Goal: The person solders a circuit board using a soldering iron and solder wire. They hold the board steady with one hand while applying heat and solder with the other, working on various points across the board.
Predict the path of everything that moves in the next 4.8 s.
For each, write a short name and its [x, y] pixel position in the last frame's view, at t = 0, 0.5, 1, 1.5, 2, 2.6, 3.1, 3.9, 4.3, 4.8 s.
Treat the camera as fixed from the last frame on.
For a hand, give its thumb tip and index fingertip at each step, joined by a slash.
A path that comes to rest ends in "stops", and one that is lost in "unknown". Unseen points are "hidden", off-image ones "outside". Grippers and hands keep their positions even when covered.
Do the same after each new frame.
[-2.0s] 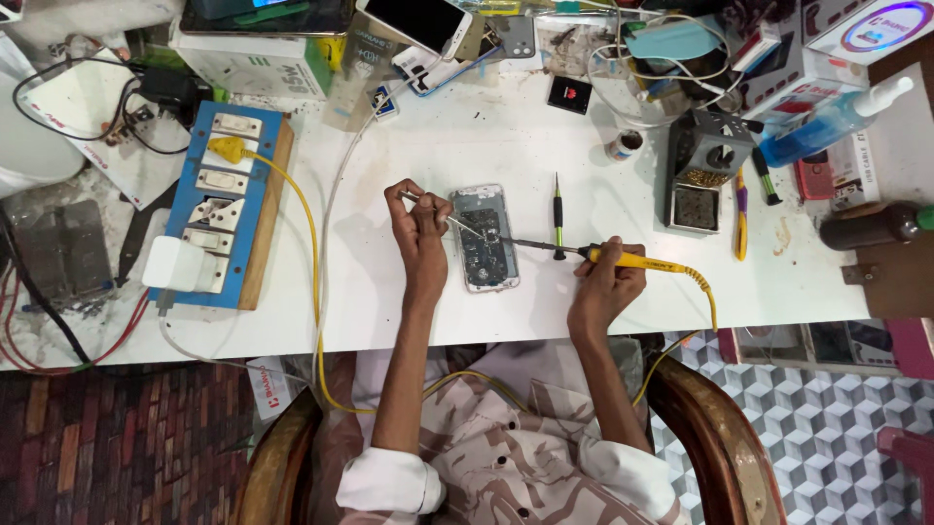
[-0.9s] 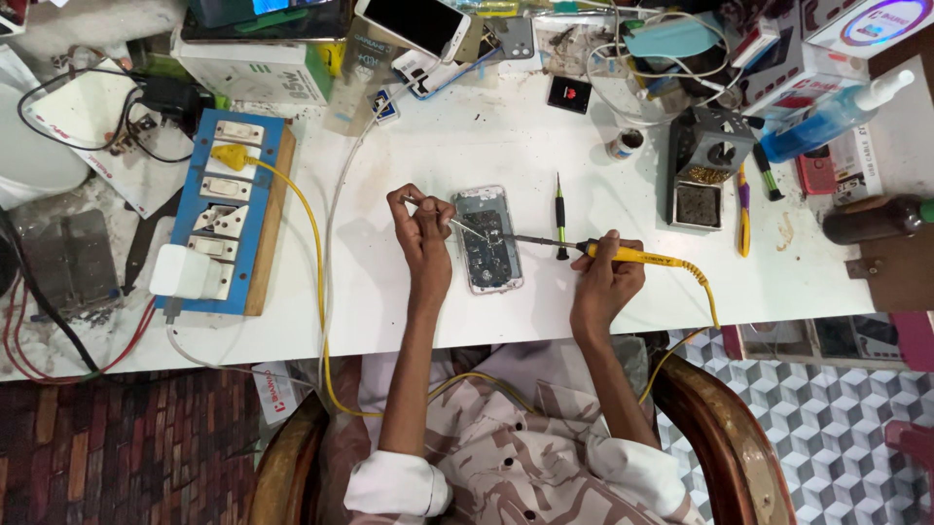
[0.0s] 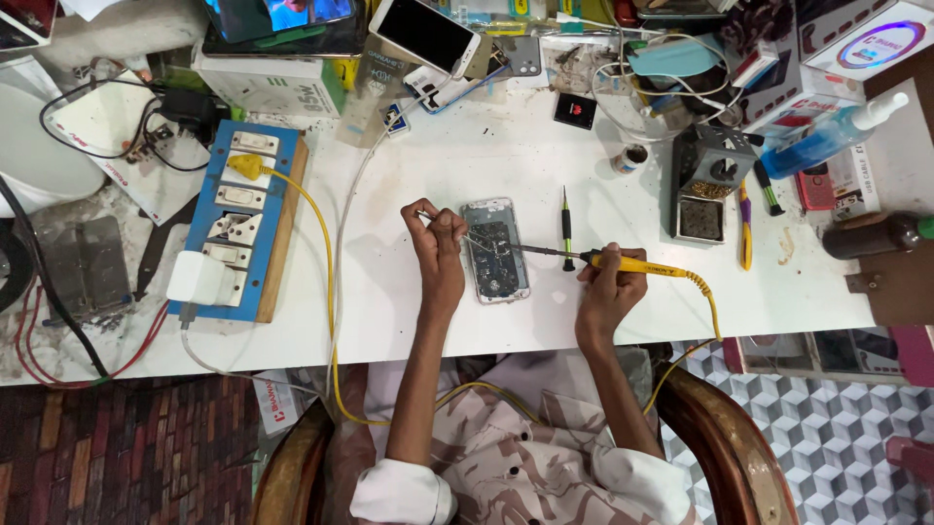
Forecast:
metal tweezers: [458, 235] [461, 237] [462, 233] [464, 229] [465, 229] [473, 228] [466, 216] [559, 196] [476, 211] [496, 202]
green and black precision screwdriver: [566, 230] [566, 230] [566, 230] [566, 230] [566, 230] [566, 230] [566, 230] [606, 229] [632, 223] [632, 223]
left hand: [442, 212]/[438, 214] [443, 213]/[440, 219] [448, 218]/[442, 222] [452, 217]/[449, 222] [453, 210]/[448, 213] [457, 209]/[455, 211] [448, 195]/[441, 196] [556, 164]/[559, 164] [436, 187]/[451, 189] [462, 173]/[479, 180]

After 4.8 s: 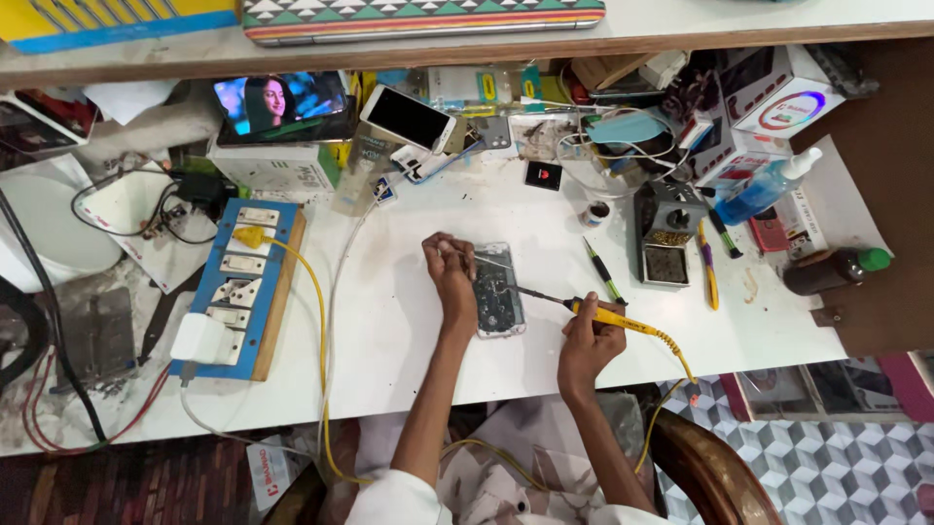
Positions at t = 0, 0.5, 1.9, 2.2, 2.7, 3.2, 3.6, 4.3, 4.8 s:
yellow soldering iron: [591, 311] [591, 311] [587, 310] [586, 308] [592, 310] [607, 312] [606, 312] [599, 312] [610, 314]
metal tweezers: [471, 257] [464, 266] [470, 287] [456, 265] [464, 262] [458, 273] [464, 277] [443, 283] [467, 314]
left hand: [439, 233]/[455, 238] [433, 240]/[448, 246] [440, 265]/[454, 272] [424, 249]/[434, 249] [438, 244]/[443, 234] [435, 252]/[439, 244] [446, 258]/[451, 252] [417, 269]/[426, 263] [451, 297]/[459, 293]
right hand: [591, 296]/[583, 309] [591, 296]/[582, 307] [590, 295]/[580, 302] [588, 295]/[577, 304] [593, 295]/[581, 303] [615, 297]/[601, 308] [613, 297]/[598, 309] [604, 292]/[594, 307] [619, 298]/[601, 309]

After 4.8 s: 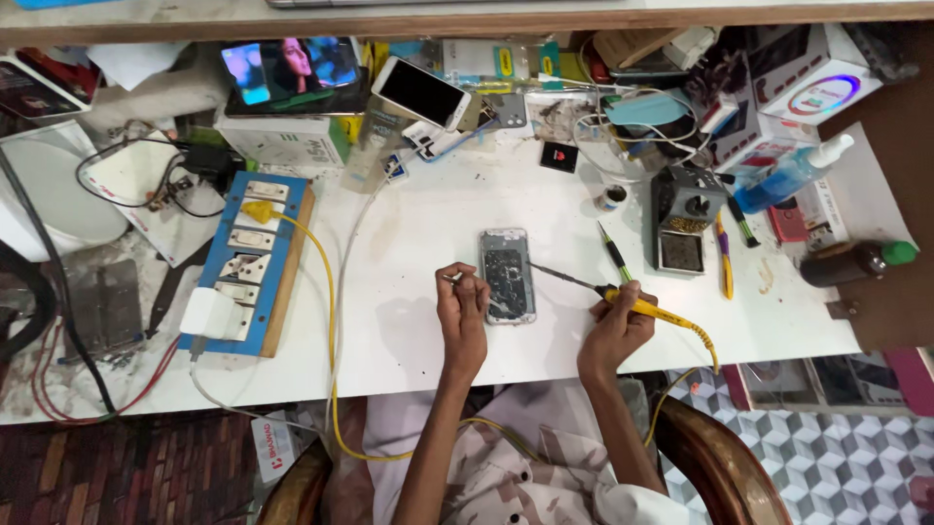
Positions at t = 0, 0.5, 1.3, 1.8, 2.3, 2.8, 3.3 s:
metal tweezers: [480, 296] [471, 305] [493, 229] [420, 281] [427, 277] [434, 272] [442, 266]
opened phone with exposed circuit board: [508, 276] [508, 276] [533, 285] [482, 293] stops
left hand: [464, 279]/[473, 275] [446, 289]/[453, 288] [484, 209]/[488, 212] [410, 268]/[416, 265] [673, 453]/[712, 453] [692, 448]/[728, 426] [433, 248]/[430, 228]
right hand: [636, 285]/[617, 295] [643, 290]/[624, 299] [652, 296]/[632, 302] [642, 293]/[625, 302] [638, 291]/[622, 300] [636, 293]/[622, 300] [623, 297]/[617, 306]

